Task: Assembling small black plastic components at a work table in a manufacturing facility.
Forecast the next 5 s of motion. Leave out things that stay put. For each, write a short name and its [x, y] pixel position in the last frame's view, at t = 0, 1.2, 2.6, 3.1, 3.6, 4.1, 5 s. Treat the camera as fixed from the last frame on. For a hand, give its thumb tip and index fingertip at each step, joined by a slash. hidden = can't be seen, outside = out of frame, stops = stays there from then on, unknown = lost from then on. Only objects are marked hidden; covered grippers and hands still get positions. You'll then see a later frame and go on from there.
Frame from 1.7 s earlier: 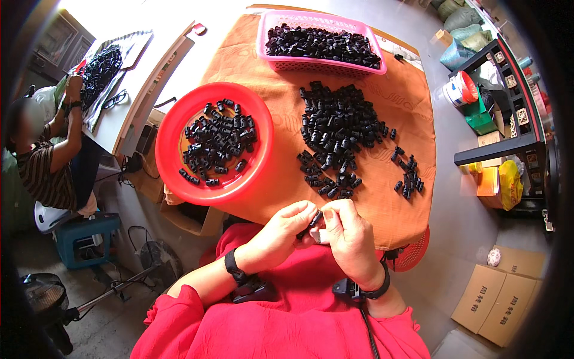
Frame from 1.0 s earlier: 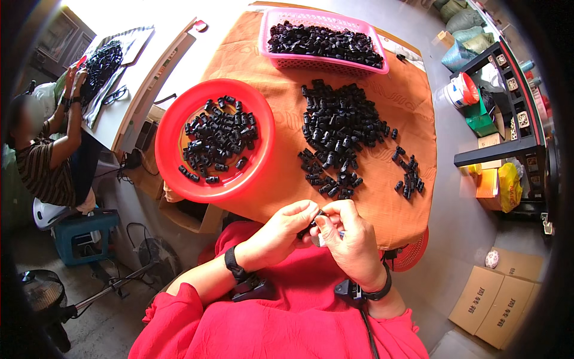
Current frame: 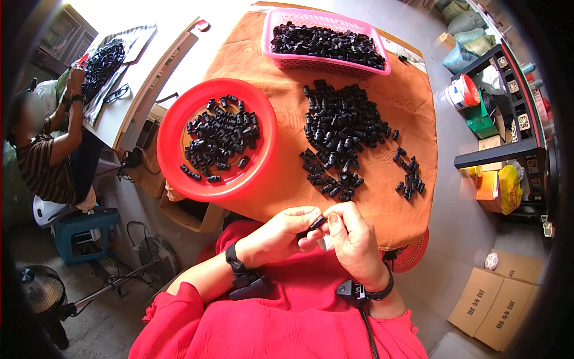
small trimming knife with flat metal blade: [326, 243] [328, 250] [321, 248] [322, 247] [322, 246] [327, 242] [351, 225]
left hand: [319, 214]/[324, 226] [307, 193]/[330, 213] [313, 204]/[321, 217] [315, 210]/[317, 219] [318, 210]/[318, 220] [318, 206]/[319, 222] [249, 140]/[250, 121]
right hand: [330, 216]/[329, 218] [329, 225]/[336, 218] [316, 231]/[327, 210] [319, 226]/[328, 214] [325, 220]/[329, 216] [331, 215]/[331, 210] [358, 202]/[356, 198]

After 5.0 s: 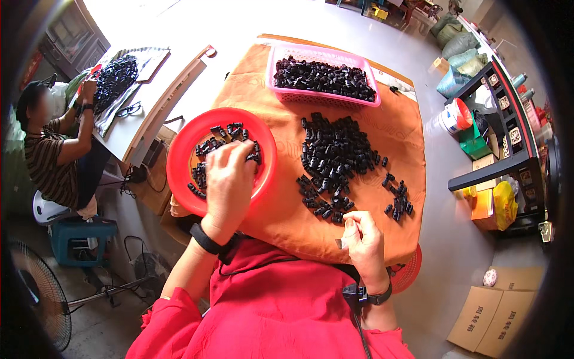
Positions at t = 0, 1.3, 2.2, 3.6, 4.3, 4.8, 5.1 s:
small trimming knife with flat metal blade: [342, 243] [330, 260] [329, 264] [326, 262] stops
left hand: [250, 165]/[252, 148] [316, 235]/[323, 238] [316, 233]/[322, 242] [314, 231]/[322, 238] stops
right hand: [348, 223]/[346, 219] [326, 240]/[329, 235] [325, 242]/[326, 236] [327, 240]/[321, 229] [326, 242]/[321, 229] [327, 242]/[317, 227] [323, 242]/[323, 224]

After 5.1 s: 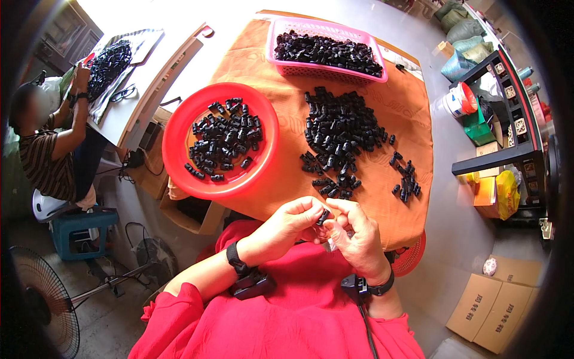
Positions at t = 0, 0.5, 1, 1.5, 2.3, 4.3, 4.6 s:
small trimming knife with flat metal blade: [331, 245] [331, 242] [332, 214] [327, 215] [326, 216] [324, 221] [343, 211]
left hand: [317, 208]/[327, 215] [317, 203]/[326, 212] [320, 196]/[329, 204] [320, 196]/[328, 207] [319, 202]/[326, 207] stops
right hand: [329, 223]/[329, 204] [328, 219]/[326, 205] [339, 196]/[338, 186] [338, 198]/[342, 179] [337, 199]/[339, 185] [334, 203]/[338, 190] [353, 196]/[361, 177]

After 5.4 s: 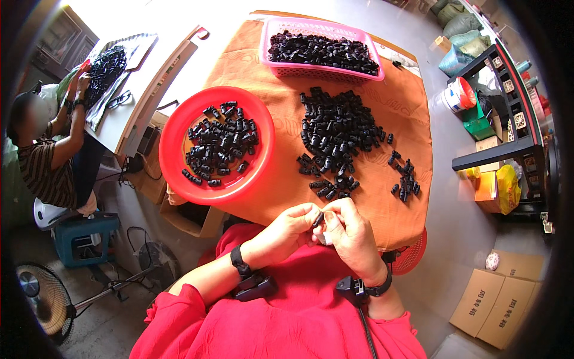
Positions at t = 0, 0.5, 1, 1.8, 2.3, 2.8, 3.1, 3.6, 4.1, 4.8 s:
small trimming knife with flat metal blade: [325, 238] [341, 228] [342, 224] [338, 237] [333, 242] [328, 241] [326, 241] [324, 235] [323, 227] [316, 222]
small black plastic component: [317, 219] [310, 207] hidden hidden hidden hidden hidden hidden hidden hidden
small black plastic component: hidden hidden [316, 185] [329, 218] [324, 224] [325, 224] [324, 223] [321, 221] [323, 218] [317, 214]
left hand: [317, 211]/[321, 220] [303, 194]/[316, 203] [316, 191]/[310, 183] [320, 213]/[319, 224] [321, 212]/[320, 227] [321, 212]/[329, 223] [321, 212]/[327, 224] [318, 207]/[324, 223] [316, 208]/[325, 219] [311, 205]/[316, 217]
right hand: [324, 216]/[326, 213] [343, 205]/[340, 202] [347, 203]/[342, 201] [335, 215]/[335, 214] [329, 220]/[331, 218] [332, 217]/[329, 218] [331, 217]/[328, 216] [329, 213]/[330, 210] [332, 209]/[333, 201] [325, 206]/[327, 199]

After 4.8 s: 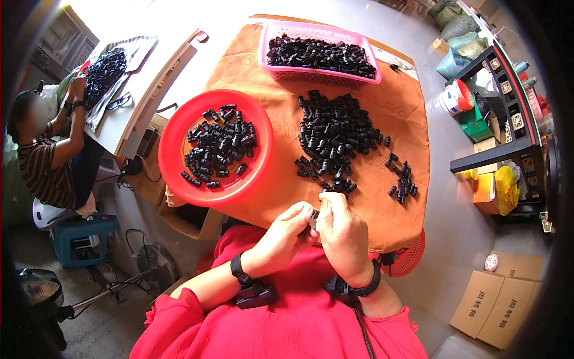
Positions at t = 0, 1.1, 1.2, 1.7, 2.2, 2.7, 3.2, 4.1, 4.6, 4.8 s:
small trimming knife with flat metal blade: [314, 223] [314, 222] [313, 222] [314, 221] [314, 220] [312, 221] [335, 216] [317, 222] stops

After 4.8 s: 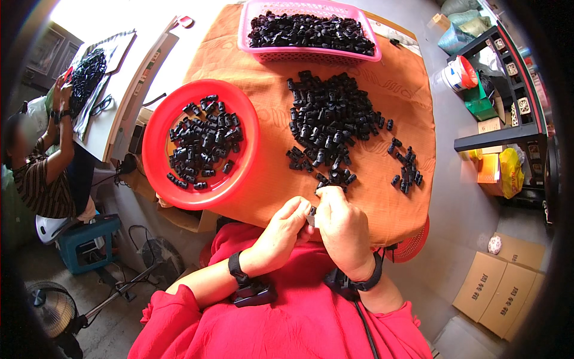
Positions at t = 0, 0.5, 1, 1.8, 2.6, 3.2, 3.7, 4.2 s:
small trimming knife with flat metal blade: [312, 220] [329, 209] [321, 231] [319, 246] [321, 257] [320, 254] [326, 241] [318, 235]
small black plastic component: [312, 212] [307, 215] [309, 217] [311, 213] [312, 218] [319, 223] stops
left hand: [307, 204]/[310, 215] [302, 203]/[307, 217] [309, 207]/[314, 219] [299, 191]/[317, 210] [307, 205]/[313, 219] [312, 213]/[319, 223] [314, 213]/[317, 231] [311, 215]/[316, 225]
right hand: [323, 201]/[324, 195] [338, 195]/[338, 185] [328, 207]/[326, 197] [321, 221]/[323, 210] [314, 233]/[321, 211] [317, 230]/[323, 220] [332, 214]/[333, 209] [330, 211]/[332, 205]

